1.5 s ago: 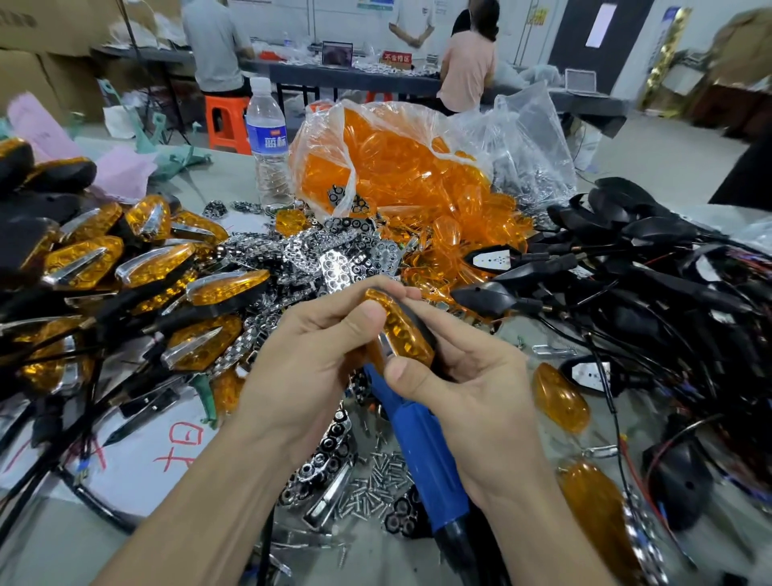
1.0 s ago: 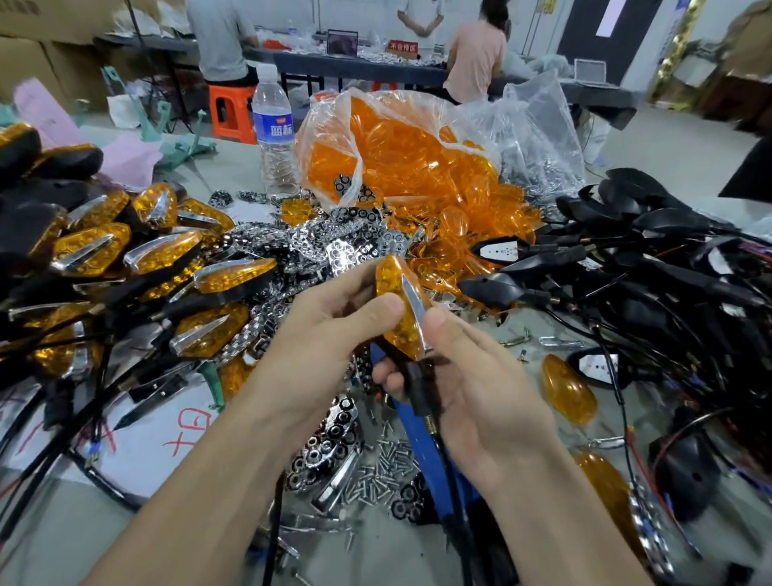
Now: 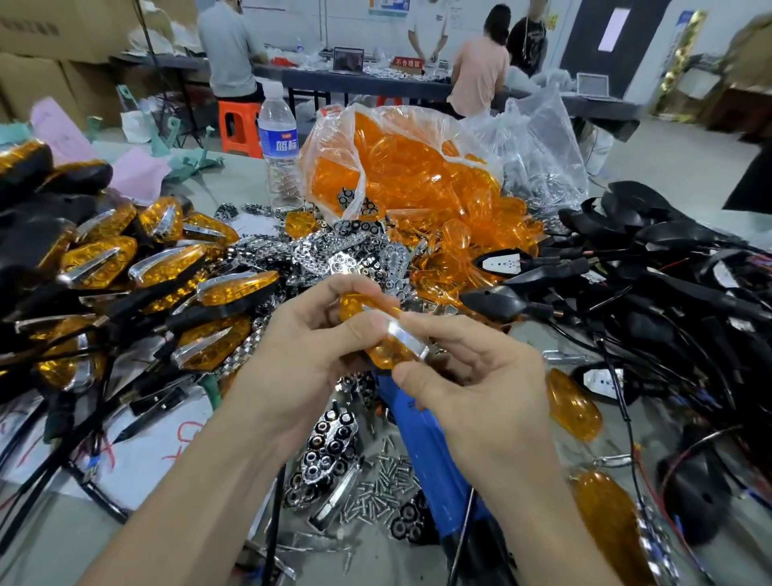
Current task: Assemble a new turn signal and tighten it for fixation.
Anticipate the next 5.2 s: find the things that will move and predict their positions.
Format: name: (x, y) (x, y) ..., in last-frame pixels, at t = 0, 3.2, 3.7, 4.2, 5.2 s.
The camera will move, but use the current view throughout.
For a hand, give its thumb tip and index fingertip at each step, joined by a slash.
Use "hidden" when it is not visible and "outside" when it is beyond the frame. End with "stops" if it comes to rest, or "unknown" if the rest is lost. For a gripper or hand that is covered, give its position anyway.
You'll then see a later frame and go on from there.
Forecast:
amber turn signal with black housing and cable: (384, 332) hidden (424, 335) (426, 343) (458, 334)

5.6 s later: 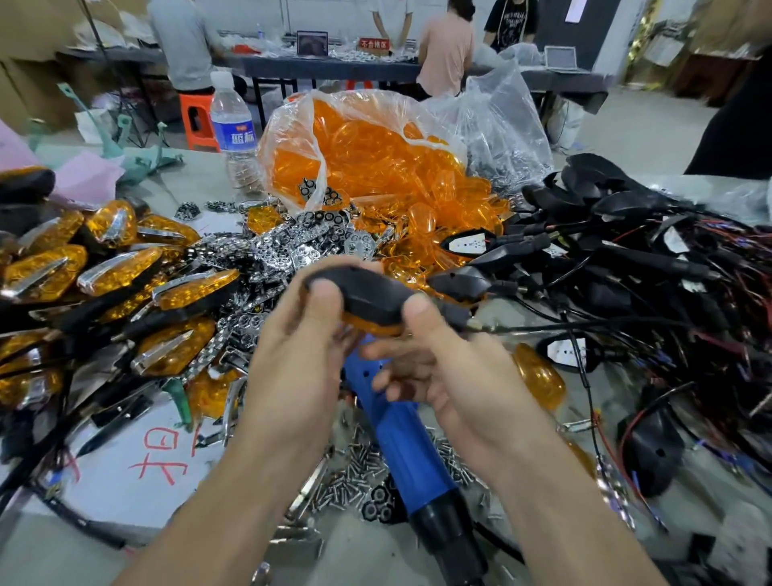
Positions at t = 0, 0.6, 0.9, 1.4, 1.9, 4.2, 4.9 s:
amber turn signal with black housing and cable: (368, 298) (317, 342) (323, 346) (333, 356) (346, 363) (265, 345) (294, 364)
blue electric screwdriver: (408, 453) (408, 453) (408, 453) (408, 453) (408, 453) (477, 293) (470, 307)
left hand: (335, 287)/(367, 273) (290, 277)/(329, 277) (306, 283)/(339, 310) (326, 294)/(350, 309) (341, 299)/(364, 314) (267, 297)/(291, 308) (296, 323)/(314, 335)
right hand: (401, 305)/(373, 325) (456, 427)/(447, 439) (467, 421)/(449, 437) (444, 405)/(439, 419) (371, 350)/(372, 354) (459, 291)/(457, 270) (454, 303)/(456, 265)

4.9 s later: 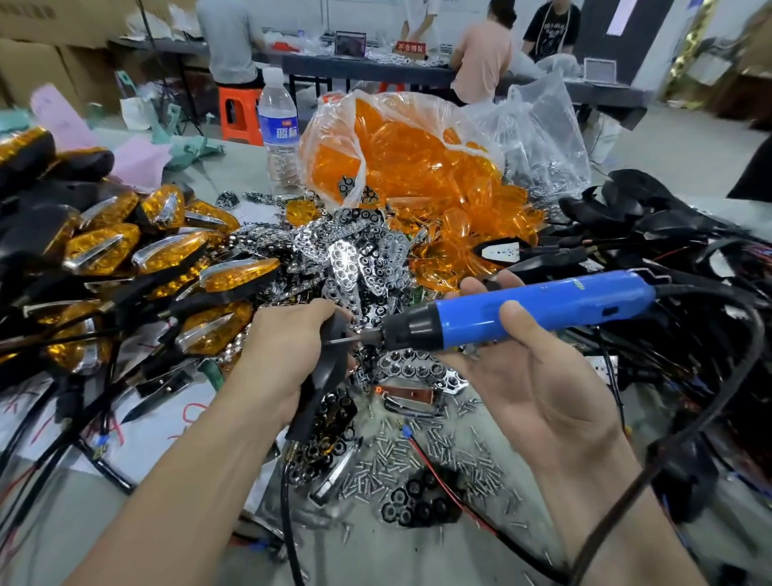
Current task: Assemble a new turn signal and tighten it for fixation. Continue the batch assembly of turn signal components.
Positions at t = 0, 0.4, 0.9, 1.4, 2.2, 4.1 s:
amber turn signal with black housing and cable: (328, 354) (325, 355) (327, 357) (320, 361) (283, 340) (306, 217)
blue electric screwdriver: (519, 312) (552, 301) (545, 301) (552, 314) (610, 359) (446, 372)
left hand: (332, 315)/(349, 328) (330, 312)/(345, 323) (329, 317)/(344, 330) (331, 312)/(349, 329) (290, 294)/(311, 313) (263, 317)/(277, 292)
right hand: (495, 307)/(497, 270) (505, 306)/(522, 266) (486, 320)/(510, 266) (467, 354)/(486, 294) (542, 384)/(556, 272) (269, 252)/(267, 249)

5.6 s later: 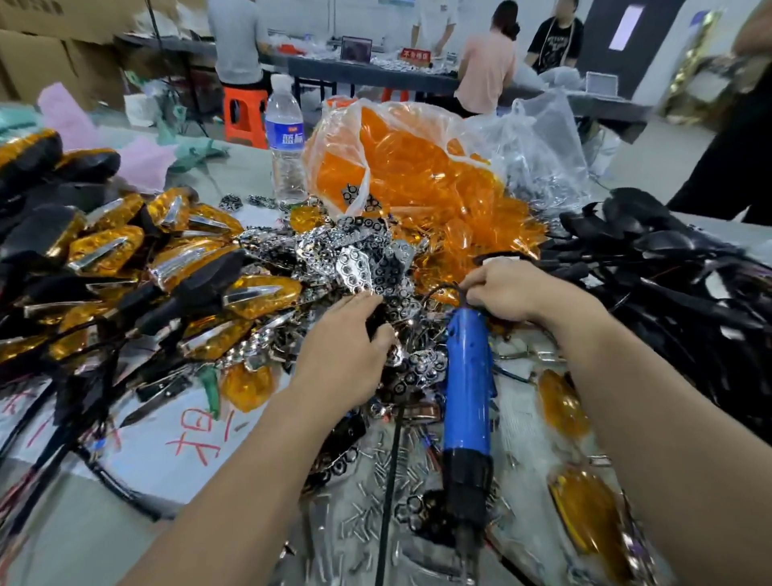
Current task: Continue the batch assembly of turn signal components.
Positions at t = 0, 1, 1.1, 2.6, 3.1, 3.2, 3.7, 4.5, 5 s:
amber lens cover: hidden (438, 267) (453, 265) (359, 336) (372, 338) (377, 340) (373, 335) (399, 325) (393, 318)
chrome trim strip: hidden hidden hidden hidden hidden hidden (441, 314) (412, 310) (413, 310)
left hand: (387, 318)/(376, 287) (366, 310)/(375, 301) (355, 315)/(369, 310) (365, 323)/(364, 294) (377, 320)/(375, 292) (382, 322)/(383, 293) (378, 320)/(382, 291) (388, 329)/(386, 290) (386, 320)/(375, 286)
right hand: (476, 289)/(467, 290) (458, 268)/(447, 246) (474, 274)/(464, 257) (455, 339)/(452, 337) (471, 313)/(452, 321) (462, 332)/(433, 333) (460, 311)/(452, 311) (420, 333)/(425, 318) (423, 325)/(413, 302)

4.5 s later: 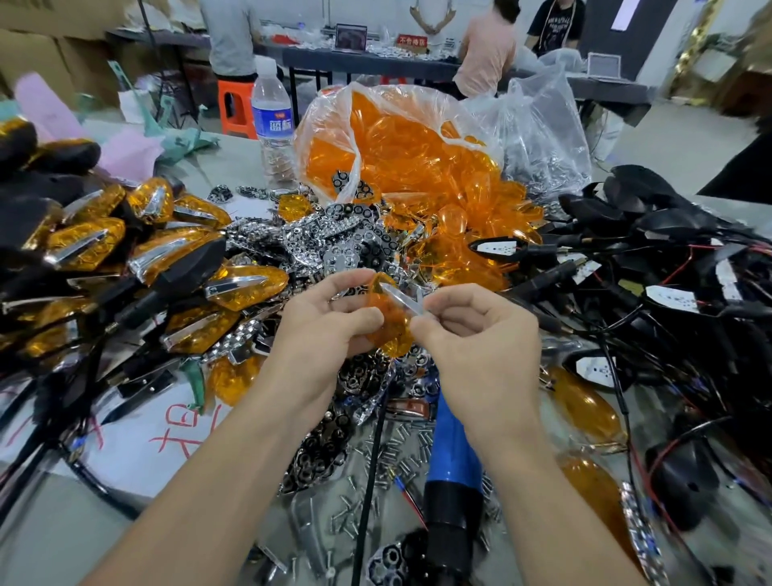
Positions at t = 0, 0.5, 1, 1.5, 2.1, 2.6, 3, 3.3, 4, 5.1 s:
amber lens cover: (390, 314) (383, 307) (371, 311) (377, 311) (364, 290) (369, 299) (405, 294) (394, 313) (364, 329) hidden
chrome trim strip: (402, 297) (402, 297) (390, 304) (393, 305) (369, 301) (381, 307) (400, 308) hidden hidden hidden
black housing with white LED board and cable: hidden (508, 312) (508, 312) (508, 312) (508, 312) (508, 312) (508, 312) (492, 293) (457, 250) (333, 309)
left hand: (379, 318)/(376, 278) (376, 309)/(364, 274) (375, 317)/(362, 267) (373, 316)/(362, 279) (356, 281)/(352, 269) (368, 291)/(362, 279) (390, 292)/(378, 266) (383, 298)/(382, 270) (351, 325)/(373, 291) (341, 296)/(359, 257)
right hand: (411, 321)/(415, 305) (413, 313)/(401, 288) (401, 322)/(397, 296) (406, 319)/(396, 295) (380, 323)/(412, 260) (393, 326)/(399, 278) (405, 330)/(403, 311) (495, 296)/(479, 279) (484, 289)/(472, 252) (360, 320)/(353, 338)

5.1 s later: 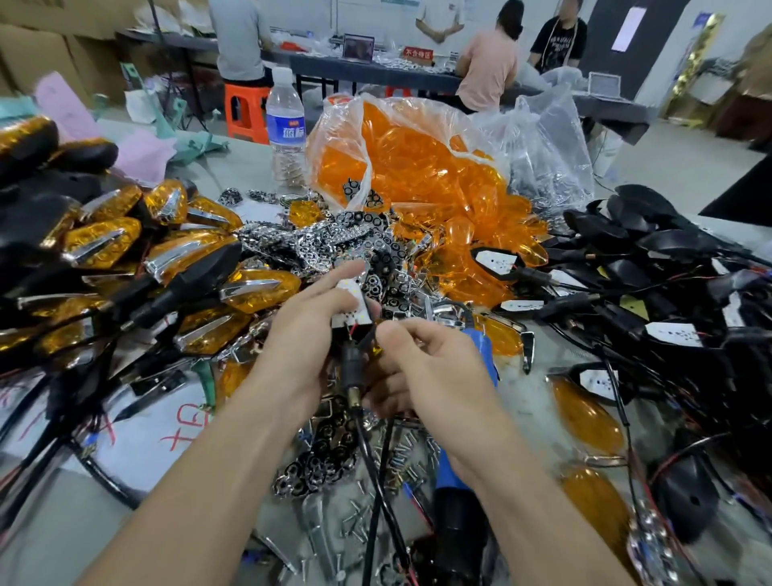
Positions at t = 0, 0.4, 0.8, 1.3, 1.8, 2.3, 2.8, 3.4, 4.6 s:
black housing with white LED board and cable: (351, 314) (369, 317) (341, 317) (330, 318) (365, 325) (373, 336) (367, 333) (368, 345) (382, 332)
chrome multi-hole reflector: hidden hidden hidden (391, 277) (397, 330) (429, 311) (393, 340) (374, 336) (384, 322)
left hand: (354, 302)/(372, 264) (375, 294)/(393, 294) (348, 314)/(362, 288) (330, 294)/(354, 281) (372, 291)/(393, 294) (374, 297)/(399, 296) (373, 296)/(396, 295) (379, 297)/(400, 293) (389, 312)/(411, 297)
right hand: (376, 326)/(366, 343) (380, 340)/(362, 318) (371, 281)/(389, 301) (403, 244)/(401, 268) (407, 311)/(406, 319) (406, 317)/(414, 294) (377, 335)/(399, 315) (383, 346)/(379, 321) (381, 335)/(389, 338)

